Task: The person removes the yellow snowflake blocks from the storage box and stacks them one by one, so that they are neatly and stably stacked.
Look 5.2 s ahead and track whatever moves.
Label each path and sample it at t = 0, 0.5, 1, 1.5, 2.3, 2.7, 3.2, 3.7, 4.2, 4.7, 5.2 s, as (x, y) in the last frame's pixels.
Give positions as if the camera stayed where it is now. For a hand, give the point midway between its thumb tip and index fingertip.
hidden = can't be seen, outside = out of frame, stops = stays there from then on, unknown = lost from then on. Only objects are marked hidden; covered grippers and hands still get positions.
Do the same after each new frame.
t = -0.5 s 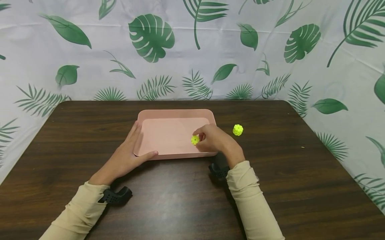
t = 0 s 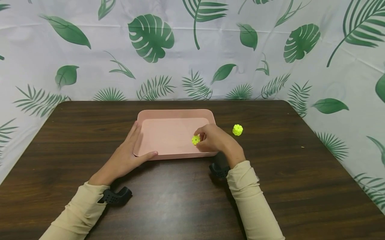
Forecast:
yellow snowflake block: (196, 139) (196, 137) (201, 130) (213, 125) (232, 122) (240, 122) (243, 124) (240, 126) stops
right hand: (198, 141) (197, 141) (202, 134) (214, 128) (233, 124) (242, 123) (245, 125) (242, 126) (241, 127) (237, 127) (235, 130)

